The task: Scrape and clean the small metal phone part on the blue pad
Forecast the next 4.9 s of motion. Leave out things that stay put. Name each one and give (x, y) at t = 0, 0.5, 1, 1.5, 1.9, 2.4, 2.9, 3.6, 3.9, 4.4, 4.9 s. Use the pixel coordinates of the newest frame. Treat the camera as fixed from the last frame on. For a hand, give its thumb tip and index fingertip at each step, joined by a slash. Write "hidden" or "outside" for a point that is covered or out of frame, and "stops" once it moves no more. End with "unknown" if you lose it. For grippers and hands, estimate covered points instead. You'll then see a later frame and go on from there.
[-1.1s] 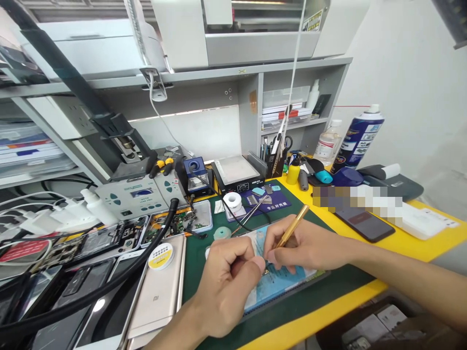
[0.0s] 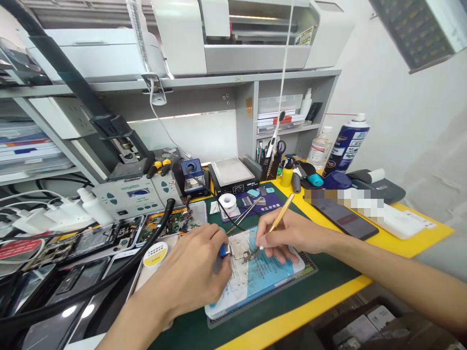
left hand: (222, 254)/(223, 257) (230, 256)/(229, 261) (231, 254)/(231, 262) (231, 255)/(232, 262) stops
right hand: (259, 248)/(261, 247) (259, 245)/(261, 244) (257, 245)/(262, 245) (254, 248)/(260, 246) (252, 254)/(257, 248) (251, 247)/(260, 245) (253, 248)/(261, 245) (248, 249)/(257, 248) (250, 248)/(259, 247) (261, 252)/(262, 250) (258, 253)/(262, 254)

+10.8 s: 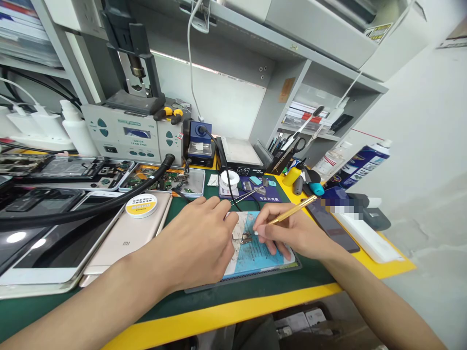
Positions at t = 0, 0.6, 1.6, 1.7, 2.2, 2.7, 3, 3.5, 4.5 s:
gold-handled craft knife: (285, 216) (285, 216) (288, 218) (289, 218) (330, 209) (373, 190) (368, 181) (323, 187) (315, 184)
metal tweezers: (244, 196) (244, 196) (244, 196) (244, 196) (244, 196) (244, 196) (244, 196) (244, 196) (255, 195)
right hand: (255, 233)/(258, 234) (253, 235)/(258, 235) (252, 234)/(257, 235) (251, 235)/(257, 234) (263, 207)/(262, 220) (273, 180)/(280, 201) (264, 182)/(265, 194) (257, 190)/(254, 190) (264, 191)/(261, 183)

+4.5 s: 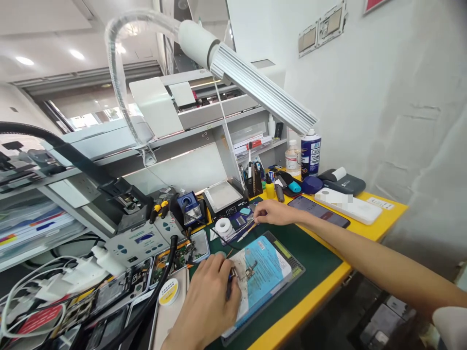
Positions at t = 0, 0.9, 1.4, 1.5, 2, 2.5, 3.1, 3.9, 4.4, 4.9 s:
metal tweezers: (244, 229) (256, 214) (257, 236) (257, 237) (258, 238) (258, 236) (258, 237) (264, 207) (259, 210) (262, 222)
left hand: (230, 277)/(234, 280) (232, 277)/(234, 276) (232, 274)/(235, 276) (232, 275)/(235, 276) (234, 277)/(233, 275) (234, 275)/(231, 271) (235, 275)/(231, 272) (213, 261)/(208, 257) (210, 255)/(205, 252) (214, 256)/(209, 254)
right hand: (251, 221)/(247, 214) (248, 224)/(249, 227) (251, 266)/(257, 257) (253, 267)/(257, 258) (253, 268)/(257, 260) (245, 265)/(254, 261) (246, 265)/(256, 261) (247, 220)/(246, 221) (247, 220)/(243, 212) (251, 229)/(246, 221)

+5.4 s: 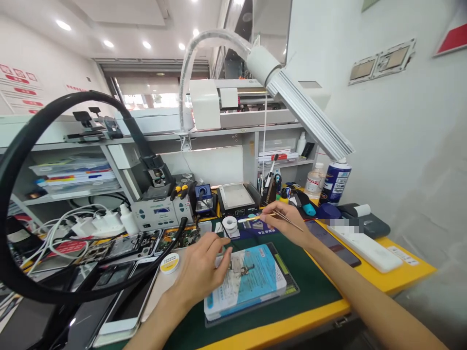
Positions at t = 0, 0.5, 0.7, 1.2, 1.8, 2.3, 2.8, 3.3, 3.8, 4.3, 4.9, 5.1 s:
gold-handled craft knife: (257, 219) (245, 241) (241, 247) (217, 247) (221, 250) (225, 253) (226, 253) stops
metal tweezers: (287, 221) (278, 243) (277, 249) (274, 236) (268, 245) (265, 247) stops
left hand: (231, 250)/(228, 243) (239, 255)/(236, 243) (237, 256)/(232, 249) (236, 255)/(230, 260) (241, 260)/(231, 273) (244, 263)/(236, 272) (244, 265)/(237, 273) (245, 265)/(237, 273) (245, 266)/(238, 274) (245, 268)/(238, 274) stops
right hand: (261, 215)/(260, 212) (248, 239)/(251, 238) (248, 244)/(248, 242) (254, 225)/(247, 245) (248, 264)/(252, 266) (245, 269)/(254, 267) stops

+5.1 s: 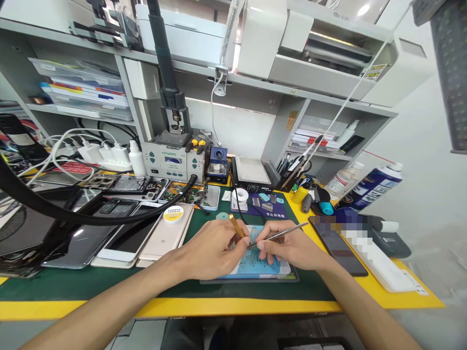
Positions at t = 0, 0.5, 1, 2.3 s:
left hand: (254, 247)/(244, 250) (254, 248)/(242, 254) (254, 248)/(241, 256) (254, 249)/(235, 260)

